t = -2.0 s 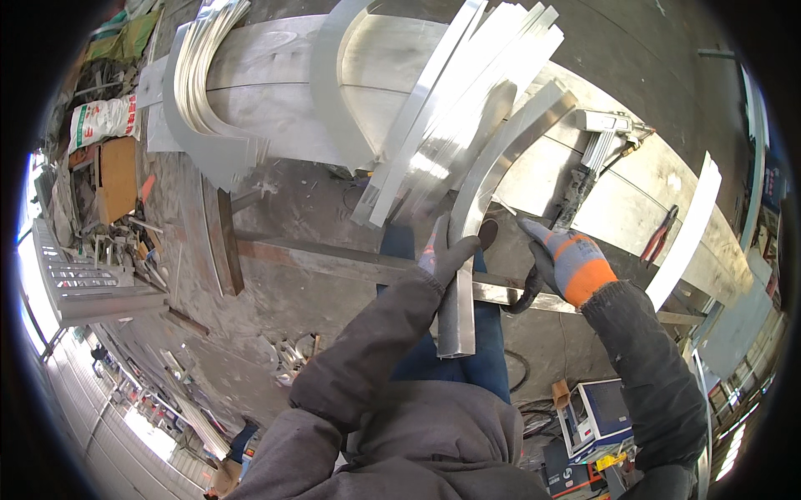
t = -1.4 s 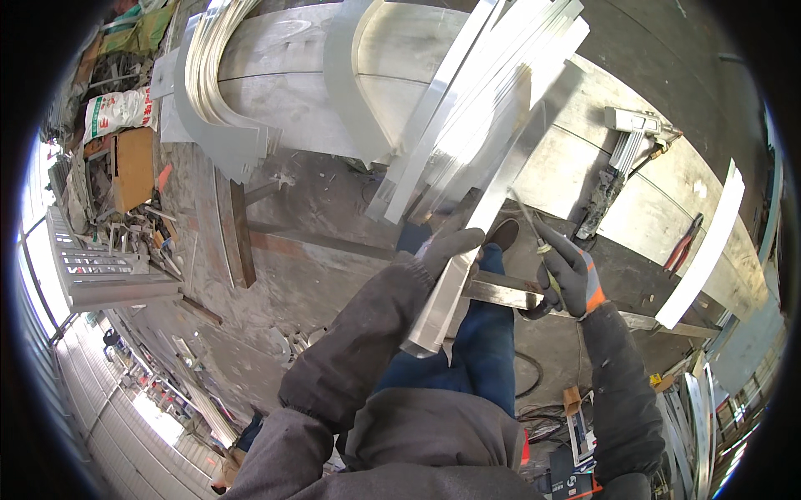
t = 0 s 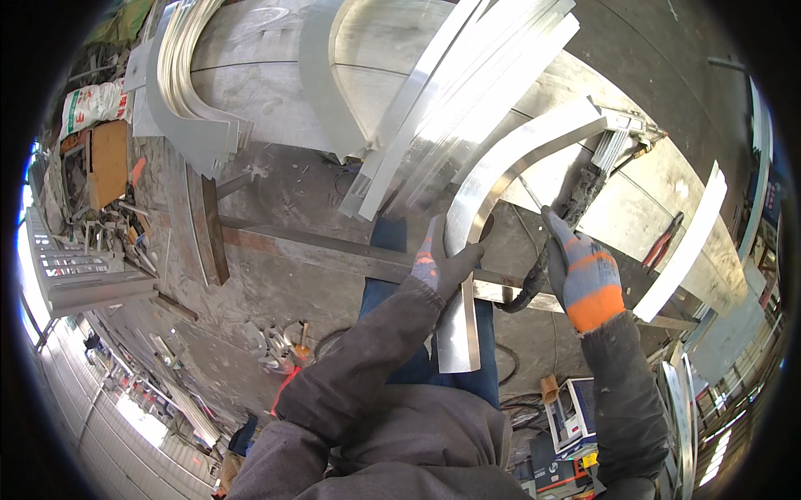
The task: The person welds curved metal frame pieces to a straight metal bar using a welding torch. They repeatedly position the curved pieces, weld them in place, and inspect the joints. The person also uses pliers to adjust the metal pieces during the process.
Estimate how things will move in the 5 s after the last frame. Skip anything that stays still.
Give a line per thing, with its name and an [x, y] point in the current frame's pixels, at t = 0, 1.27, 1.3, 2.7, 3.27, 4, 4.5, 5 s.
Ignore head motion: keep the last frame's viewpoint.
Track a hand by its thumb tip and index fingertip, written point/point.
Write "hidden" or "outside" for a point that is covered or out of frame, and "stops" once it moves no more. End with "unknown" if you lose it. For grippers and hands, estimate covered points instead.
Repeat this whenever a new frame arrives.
curved square metal tube: [473, 200] [469, 194] [469, 193] [470, 212] [469, 210] [499, 344] outside hidden
yellow-handled screwdriver: [542, 210] [534, 216] [532, 219] [567, 201] [557, 183] [754, 303] outside outside
left hand: [480, 247]/[456, 222] [453, 229]/[459, 223] [454, 231]/[463, 228] [481, 267]/[461, 249] [453, 251]/[460, 251] [419, 366]/[447, 328] unknown
right hand: [559, 255]/[550, 212] [539, 242]/[532, 210] [537, 242]/[532, 210] [574, 224]/[569, 197] [573, 212]/[562, 180] [692, 320]/[713, 255] outside/[586, 498] outside

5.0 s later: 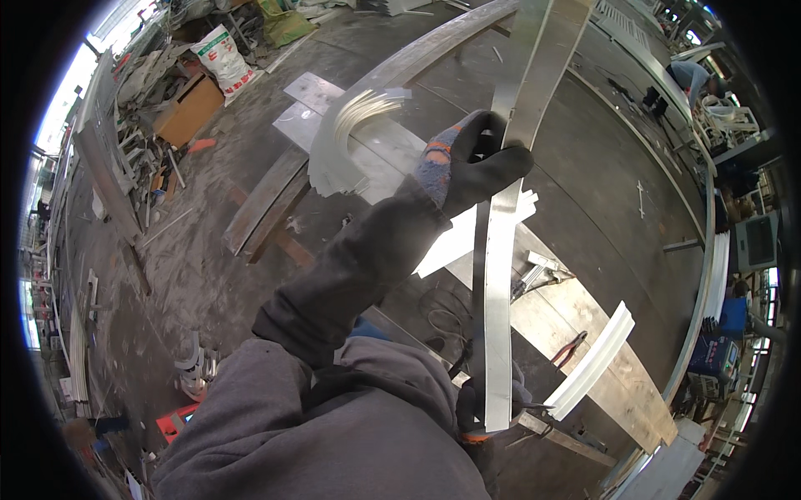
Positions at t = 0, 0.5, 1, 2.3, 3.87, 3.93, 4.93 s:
curved square metal tube: [501, 219] [513, 235] [517, 219] [455, 225] [486, 207] [486, 208] [492, 203]
yellow-handled screwdriver: [532, 405] [526, 400] [521, 396] [555, 336] stops
red-handled pliers: [568, 349] [568, 349] [568, 349] [563, 346] [458, 381] stops
left hand: [524, 155]/[513, 146] [533, 140]/[538, 127] [525, 156]/[531, 158] [457, 258]/[448, 266] [479, 193]/[480, 208] stops
right hand: [472, 375]/[491, 376] [462, 369]/[475, 360] [452, 369]/[478, 355] [550, 356]/[556, 356] [437, 409]/[436, 408] [436, 409]/[438, 407] [434, 413]/[435, 413]

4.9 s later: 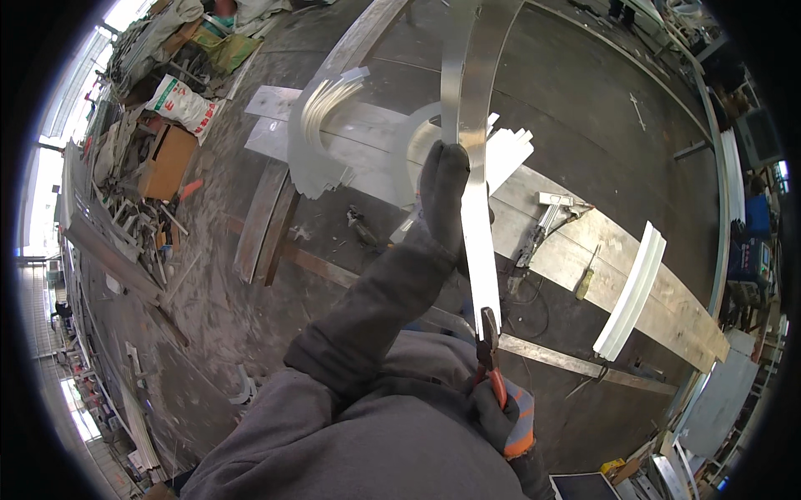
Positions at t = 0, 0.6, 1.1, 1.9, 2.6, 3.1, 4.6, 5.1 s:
curved square metal tube: [473, 156] [493, 163] [488, 153] [466, 159] [446, 159] [448, 214] [452, 181] [459, 174]
yellow-handled screwdriver: [587, 275] [587, 275] [587, 275] [587, 275] [553, 298] [523, 266] [489, 243] [497, 223]
red-handled pliers: [491, 356] [508, 354] [518, 350] [601, 278] stops
left hand: [451, 150]/[468, 167] [477, 142]/[489, 163] [475, 143]/[488, 164] [476, 181]/[474, 186] [468, 176]/[460, 158] [379, 154]/[363, 120] [458, 233]/[445, 226] [461, 239]/[471, 218]
right hand: [474, 394]/[476, 392] [490, 390]/[483, 394] [498, 381]/[488, 375] [594, 287]/[603, 286] [562, 286]/[549, 280] [502, 272]/[502, 272] [499, 274]/[497, 251] [505, 239]/[514, 243]

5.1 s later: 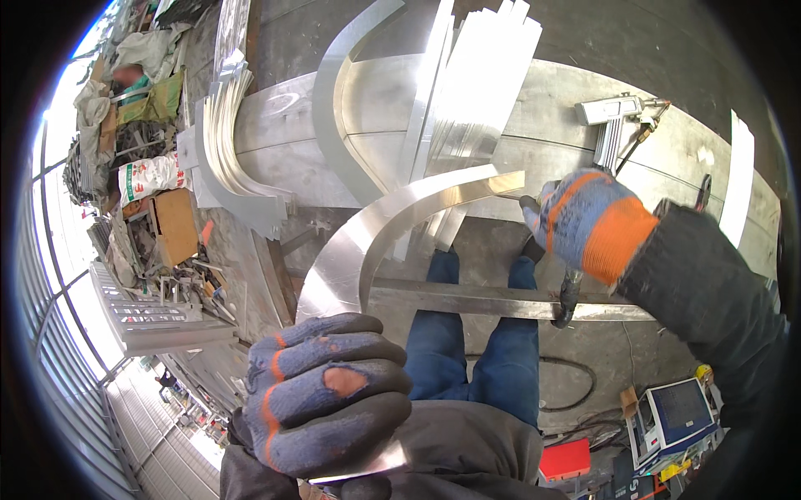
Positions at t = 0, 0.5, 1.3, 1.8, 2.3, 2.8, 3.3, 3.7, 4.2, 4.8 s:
curved square metal tube: [369, 231] [382, 236] [425, 258] [450, 253] [401, 242] [511, 241] [511, 242] [496, 246] [495, 244] [491, 252]
yellow-handled screwdriver: [526, 203] [542, 204] [535, 224] [545, 236] [527, 254] [574, 252] [563, 220] [558, 228] [567, 218] [562, 196]
left hand: [400, 438]/[407, 399] [423, 422]/[401, 399] [321, 334]/[321, 152] [119, 262]/[327, 132] [129, 330]/[277, 209] [491, 384]/[481, 350] [494, 397]/[506, 374] [491, 419]/[510, 394] [502, 420]/[517, 396] [486, 418]/[509, 391]
right hand: [546, 229]/[565, 222] [553, 223]/[567, 219] [549, 260]/[527, 219] [540, 247]/[526, 217] [535, 255]/[521, 232] [567, 272]/[574, 245] [579, 264]/[575, 235] [584, 272]/[577, 236] [601, 266]/[585, 226] [607, 226]/[594, 212]

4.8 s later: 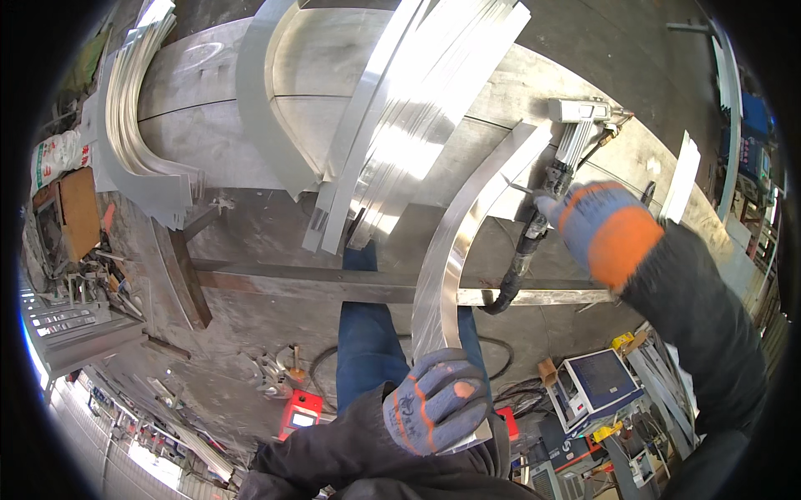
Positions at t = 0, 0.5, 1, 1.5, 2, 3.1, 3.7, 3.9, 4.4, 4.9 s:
curved square metal tube: [451, 250] [444, 247] [452, 247] [500, 233] [565, 235] hidden hidden hidden hidden [469, 207]
yellow-handled screwdriver: [538, 195] [545, 203] [536, 231] [518, 234] [570, 248] [608, 195] stops
left hand: [462, 429]/[488, 403] [424, 408]/[424, 381] [457, 427]/[470, 398] [489, 403]/[495, 382] [517, 387]/[526, 378] unknown
right hand: [574, 227]/[557, 211] [570, 238]/[550, 205] [537, 245]/[532, 212] [507, 249]/[515, 220] [571, 228]/[564, 215] outside outside outside outside [533, 353]/[508, 353]

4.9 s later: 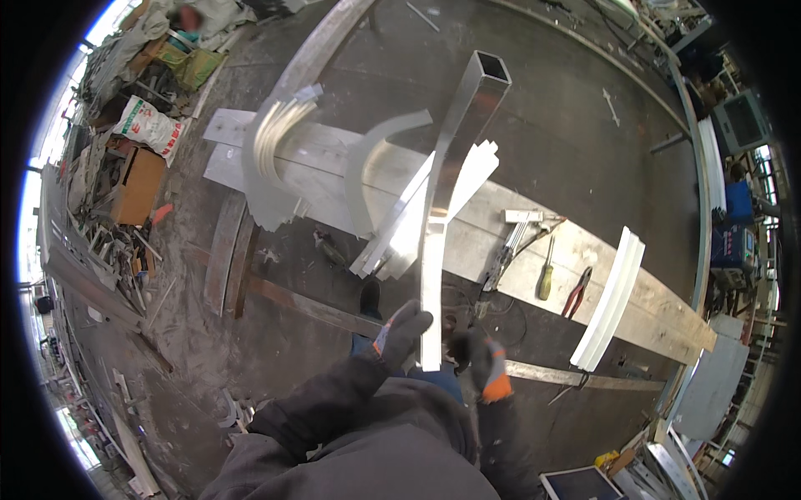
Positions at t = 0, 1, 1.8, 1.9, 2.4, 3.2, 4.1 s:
curved square metal tube: [436, 219] [464, 233] [472, 237] [471, 237] [468, 235] [476, 234] [475, 232]
silver welding gun: [514, 236] [531, 258] [501, 294] [500, 293] [494, 291] [494, 296] [504, 298]
left hand: [429, 317]/[436, 318] [447, 278]/[461, 290] [462, 284]/[467, 296] [460, 283]/[467, 293] [460, 276]/[466, 284] [463, 289]/[471, 293] [460, 278]/[469, 281]
right hand: [475, 333]/[460, 338] [529, 285]/[519, 288] [508, 332]/[481, 329] [508, 331]/[480, 330] [501, 330]/[470, 333] [504, 331]/[471, 336] [510, 331]/[485, 335]

